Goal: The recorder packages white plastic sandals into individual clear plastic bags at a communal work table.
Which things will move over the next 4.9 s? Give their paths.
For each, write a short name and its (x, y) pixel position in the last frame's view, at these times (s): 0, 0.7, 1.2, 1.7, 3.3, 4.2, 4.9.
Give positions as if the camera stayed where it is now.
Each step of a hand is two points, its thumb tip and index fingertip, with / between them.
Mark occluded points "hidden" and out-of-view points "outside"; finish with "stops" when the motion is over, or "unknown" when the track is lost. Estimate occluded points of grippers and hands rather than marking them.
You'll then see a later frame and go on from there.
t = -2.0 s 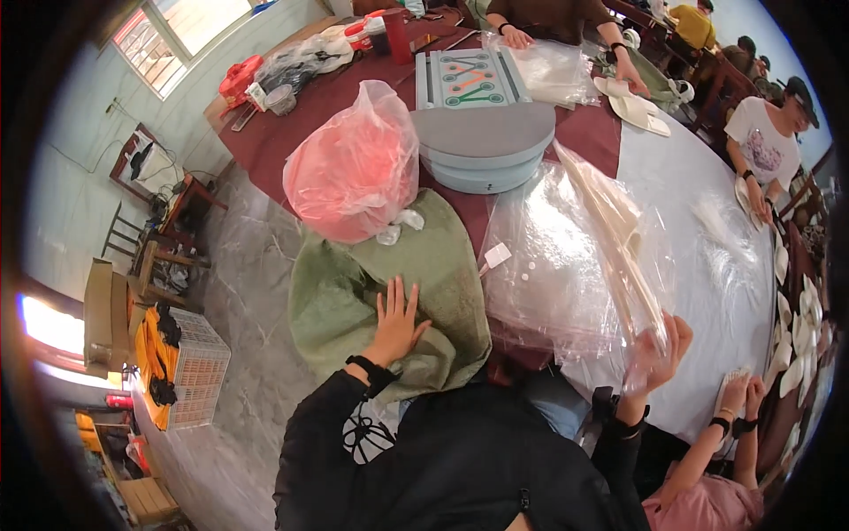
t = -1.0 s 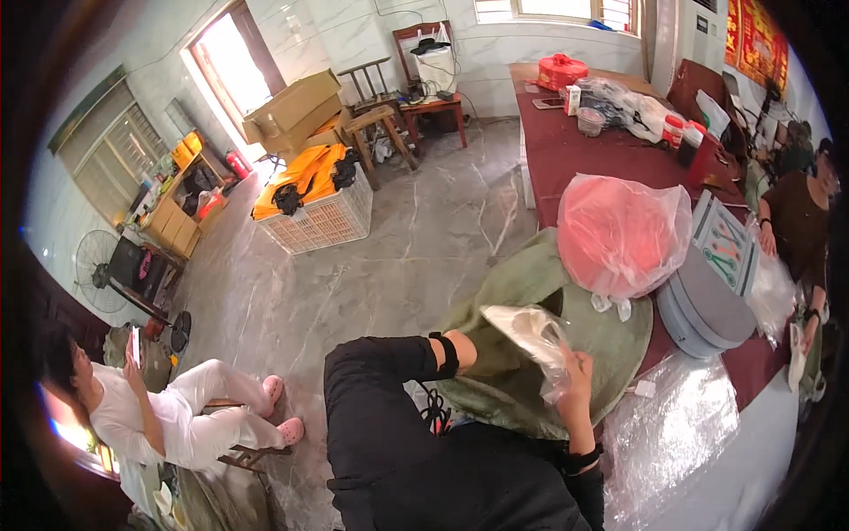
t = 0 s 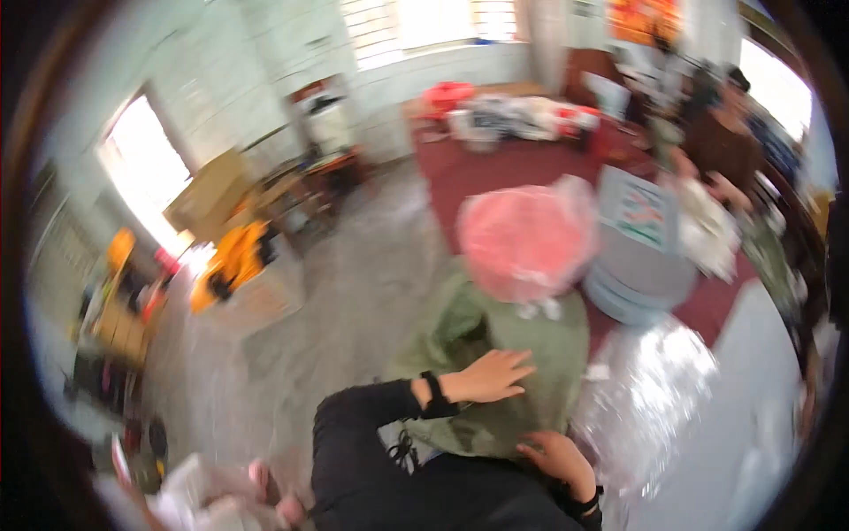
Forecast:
green woven sack: (497, 365) (678, 418) stops
pair of white sandals: hidden hidden hidden (704, 468) (660, 473) (647, 506) (666, 496)
clear plastic bag: (646, 398) (646, 398) (646, 398) (646, 398) (646, 398) (655, 385) (669, 392)
left hand: (519, 392)/(530, 369) (578, 418)/(600, 399) (577, 414)/(597, 396) (577, 418)/(598, 399) (584, 431)/(606, 425) (609, 415)/(616, 410) (625, 420)/(640, 415)
right hand: (520, 448)/(527, 443) (638, 467)/(657, 458) (628, 449)/(649, 440) (657, 466)/(676, 465) (666, 497)/(665, 483) (635, 493)/(623, 483) (634, 477)/(623, 462)

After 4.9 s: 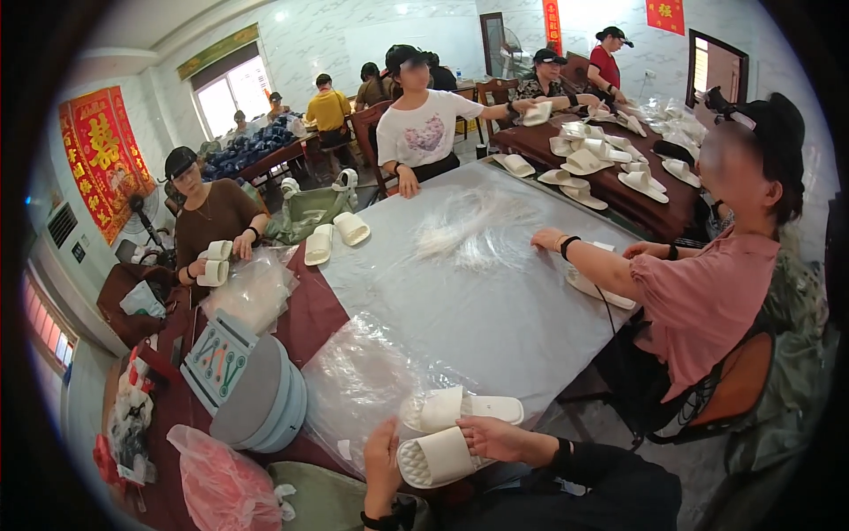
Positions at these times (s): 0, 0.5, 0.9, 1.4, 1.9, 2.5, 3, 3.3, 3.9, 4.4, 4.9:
pair of white sandals: (454, 434) (454, 426) (441, 424) (430, 418) (435, 414) (485, 405) (506, 418) (509, 418) (471, 396) (428, 369) (365, 412)
clear plastic bag: (374, 388) (375, 390) (379, 394) (382, 391) (386, 389) (386, 393) (390, 390) (399, 390) (405, 386) (414, 377) (391, 408)
left hand: (395, 438)/(393, 421) (410, 438)/(406, 419) (423, 445)/(419, 423) (443, 450)/(441, 427) (430, 440)/(428, 417) (399, 408)/(393, 386) (410, 392)/(408, 374) (443, 401)/(442, 378) (468, 416)/(469, 391) (493, 467)/(504, 440) (385, 465)/(400, 448)
right hand: (458, 421)/(443, 431) (446, 426)/(434, 425) (431, 429)/(419, 425) (431, 446)/(416, 424) (443, 427)/(430, 407) (494, 397)/(484, 390) (517, 388)/(507, 395) (499, 399)/(495, 412) (487, 431)/(463, 403) (437, 394)/(422, 371) (378, 431)/(361, 409)

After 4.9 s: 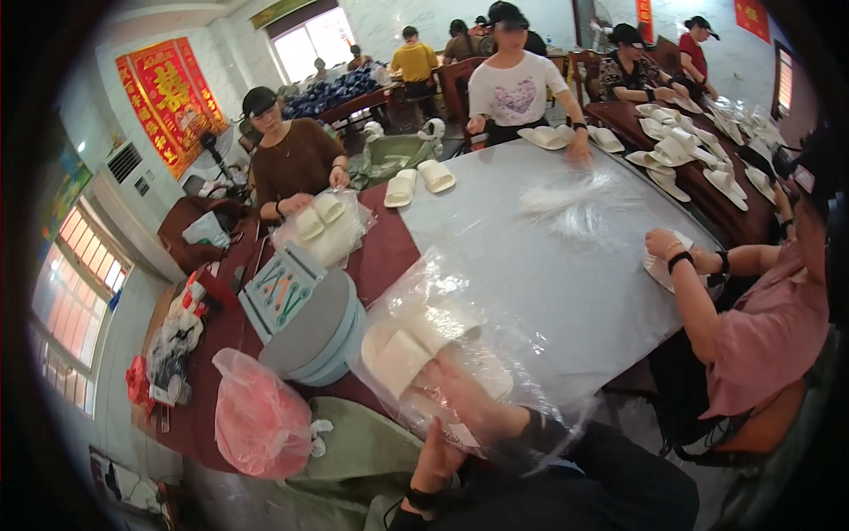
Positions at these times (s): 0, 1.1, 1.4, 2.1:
pair of white sandals: (431, 356) (432, 373) (425, 382) (426, 385)
clear plastic bag: (451, 358) (439, 370) (430, 382) (429, 388)
left hand: (434, 415)/(453, 400) (421, 405)/(434, 394) (446, 416)/(456, 402) (449, 431)/(447, 413)
right hand: (439, 379)/(427, 353) (490, 414)/(502, 349) (471, 420)/(451, 392) (463, 423)/(435, 410)

